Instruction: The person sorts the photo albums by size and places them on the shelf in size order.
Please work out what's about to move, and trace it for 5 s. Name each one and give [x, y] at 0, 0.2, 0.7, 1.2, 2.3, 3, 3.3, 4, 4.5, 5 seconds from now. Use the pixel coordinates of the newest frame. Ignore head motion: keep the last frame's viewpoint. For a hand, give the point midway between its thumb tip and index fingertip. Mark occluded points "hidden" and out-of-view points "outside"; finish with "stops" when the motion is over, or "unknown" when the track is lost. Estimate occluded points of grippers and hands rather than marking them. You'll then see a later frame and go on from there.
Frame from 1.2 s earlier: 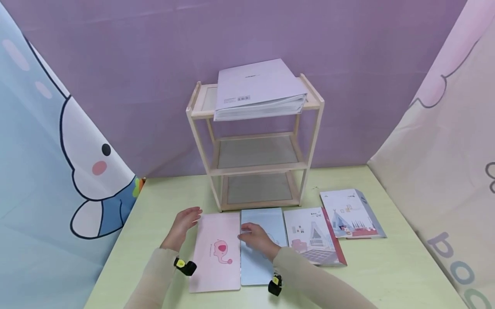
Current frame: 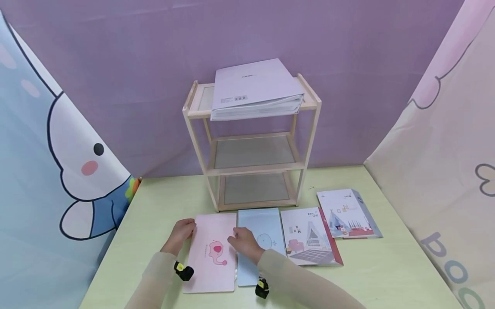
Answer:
pink elephant photo album: [212, 252] [212, 252] [212, 252] [211, 251] [211, 251] [210, 250] [209, 249] [205, 245] [202, 242] [210, 241]
right hand: [229, 240] [230, 241] [226, 243] [224, 244] [229, 248] [227, 238] [227, 236] [222, 238] [221, 234] [229, 228]

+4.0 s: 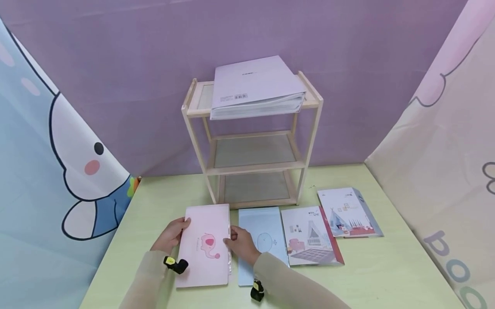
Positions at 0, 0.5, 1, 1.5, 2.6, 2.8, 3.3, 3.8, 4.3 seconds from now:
pink elephant photo album: [205, 245] [202, 242] [210, 241] [223, 240] [236, 238] [237, 237] [239, 237] [241, 236] [241, 231]
left hand: [190, 219] [187, 216] [193, 215] [203, 215] [215, 215] [215, 215] [216, 213] [217, 212] [218, 206]
right hand: [222, 238] [221, 234] [229, 228] [242, 226] [257, 224] [257, 223] [260, 222] [262, 222] [264, 218]

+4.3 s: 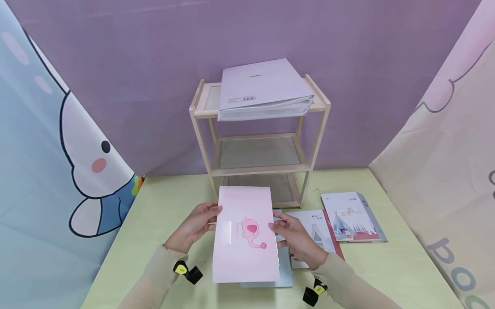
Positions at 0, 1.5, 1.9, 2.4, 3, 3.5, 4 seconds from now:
pink elephant photo album: [245, 233] [249, 218] [251, 216] [253, 211] [253, 195] [253, 186] [253, 181]
left hand: [222, 207] [225, 193] [224, 193] [225, 190] [225, 177] [225, 171] [227, 168]
right hand: [268, 220] [273, 206] [275, 203] [277, 201] [278, 188] [276, 177] [276, 171]

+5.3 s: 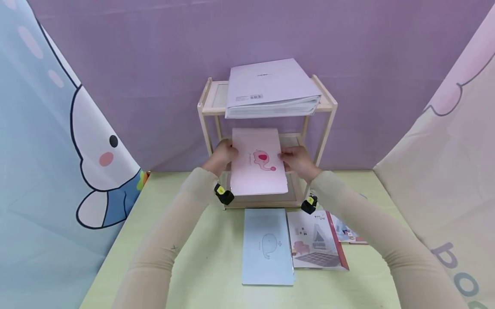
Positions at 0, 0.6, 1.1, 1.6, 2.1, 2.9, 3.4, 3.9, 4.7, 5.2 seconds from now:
pink elephant photo album: [258, 160] [256, 156] [254, 152] [250, 150] [248, 150] [244, 151] stops
left hand: [235, 149] [229, 143] [229, 140] [231, 138] [229, 138] [221, 146] [225, 144] stops
right hand: [277, 154] [275, 151] [272, 148] [268, 146] [266, 147] [261, 147] [259, 148] [257, 150] stops

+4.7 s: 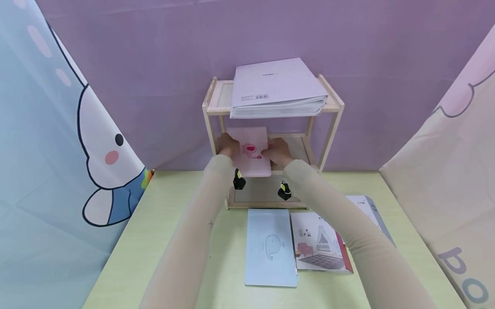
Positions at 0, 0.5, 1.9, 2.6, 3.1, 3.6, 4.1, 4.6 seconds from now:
left hand: [231, 145] [231, 146] [247, 145] [250, 150] [249, 156] [247, 166] [247, 173] [250, 184]
right hand: [260, 151] [261, 152] [266, 154] [275, 158] [283, 166] [287, 179] [288, 192] [287, 204]

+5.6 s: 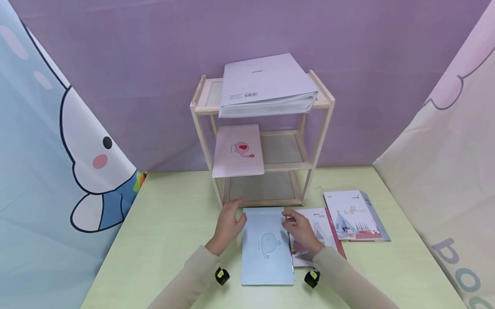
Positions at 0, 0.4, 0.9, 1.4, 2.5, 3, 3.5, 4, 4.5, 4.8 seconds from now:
left hand: [243, 207] [243, 214] [241, 222] [243, 225] [245, 223] [244, 223] [243, 223] [242, 223] [240, 226] [239, 226]
right hand: [281, 219] [283, 221] [281, 225] [278, 227] [273, 229] stops

